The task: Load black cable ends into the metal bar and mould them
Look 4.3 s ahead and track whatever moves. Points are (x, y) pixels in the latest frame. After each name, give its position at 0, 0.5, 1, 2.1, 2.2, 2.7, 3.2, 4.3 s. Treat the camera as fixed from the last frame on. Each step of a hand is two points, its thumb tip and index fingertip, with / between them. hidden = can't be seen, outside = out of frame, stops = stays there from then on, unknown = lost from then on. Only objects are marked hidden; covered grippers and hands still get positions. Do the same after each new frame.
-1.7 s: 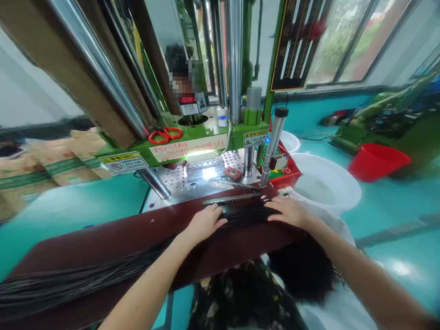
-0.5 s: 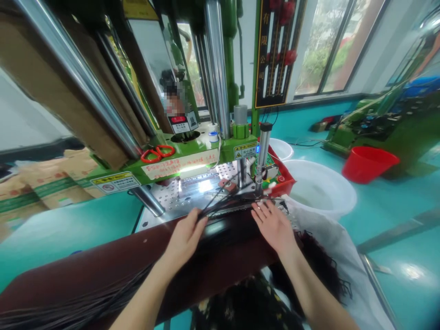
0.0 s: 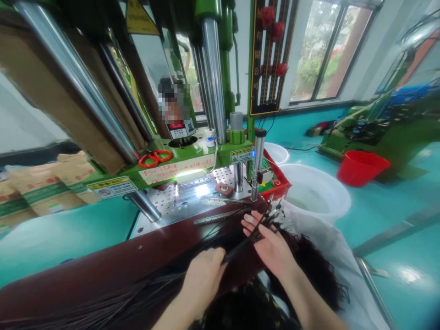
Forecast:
small bunch of black cables: (237, 249) (262, 235) (250, 217) (253, 251) (253, 254) (253, 244) (259, 234) (268, 228)
left hand: (221, 260)/(223, 261) (251, 243)/(252, 244) (247, 225)/(245, 234) (248, 254)/(250, 259) (248, 258)/(247, 270) (244, 247)/(246, 253) (256, 235)/(252, 244) (263, 235)/(261, 246)
right hand: (260, 226)/(256, 218) (297, 217)/(290, 211) (306, 227)/(303, 226) (264, 243)/(255, 243) (266, 242)/(255, 238) (266, 239)/(265, 236) (276, 232)/(270, 232) (279, 225)/(278, 229)

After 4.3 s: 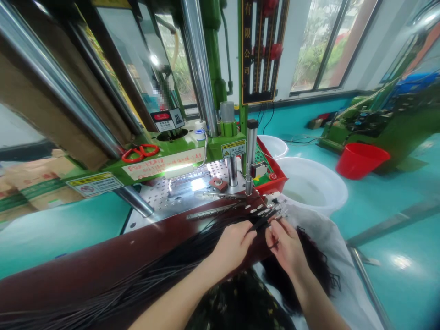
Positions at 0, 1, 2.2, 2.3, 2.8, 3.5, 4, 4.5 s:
slotted metal bar: (213, 212) (213, 212) (213, 212) (213, 212) (213, 212) (215, 208) (216, 206) (215, 221)
small bunch of black cables: (258, 223) (252, 216) (241, 264) (236, 278) (220, 279) (195, 256) (188, 260) (202, 254)
left hand: (254, 231)/(251, 241) (249, 225)/(246, 234) (242, 274)/(248, 285) (236, 281)/(245, 289) (230, 258)/(240, 269) (198, 248)/(205, 255) (190, 253)/(201, 256) (209, 247)/(211, 253)
right hand: (270, 220)/(269, 224) (281, 221)/(279, 218) (235, 242)/(228, 250) (223, 260)/(216, 271) (205, 257)/(193, 251) (228, 200)/(223, 200) (235, 207)/(232, 207) (220, 240)/(220, 239)

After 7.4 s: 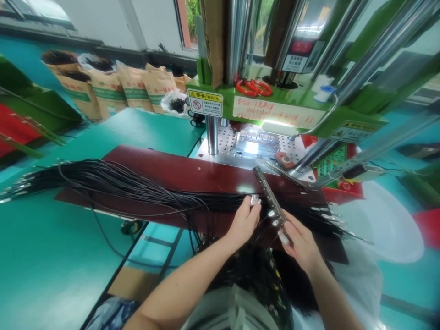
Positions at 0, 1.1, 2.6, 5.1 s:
slotted metal bar: (271, 199) (265, 204) (257, 211) hidden
small bunch of black cables: (260, 213) (253, 216) (249, 227) (260, 165)
right hand: (283, 220)/(277, 209) (279, 222)/(273, 212) (273, 231)/(264, 216) (271, 143)/(271, 147)

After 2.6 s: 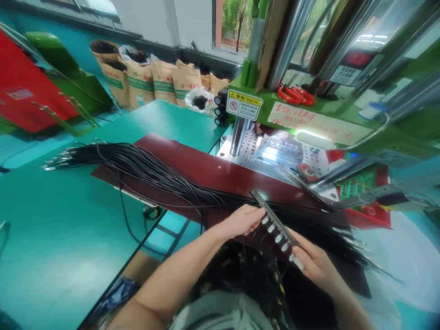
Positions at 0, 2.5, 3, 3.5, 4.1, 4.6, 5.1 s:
small bunch of black cables: (267, 237) (280, 173) (279, 173) (280, 174) (277, 176) stops
left hand: (268, 208)/(254, 222) (279, 152)/(274, 151) (270, 153)/(271, 146) (269, 151)/(270, 149) (274, 151)/(275, 151) (284, 153)/(281, 154) (283, 149)/(281, 150)
right hand: (292, 246)/(282, 227) (294, 153)/(293, 157) (293, 156)/(294, 157) (299, 160)/(295, 160) (295, 156)/(291, 156) (290, 153)/(285, 152) (290, 150)/(284, 152)

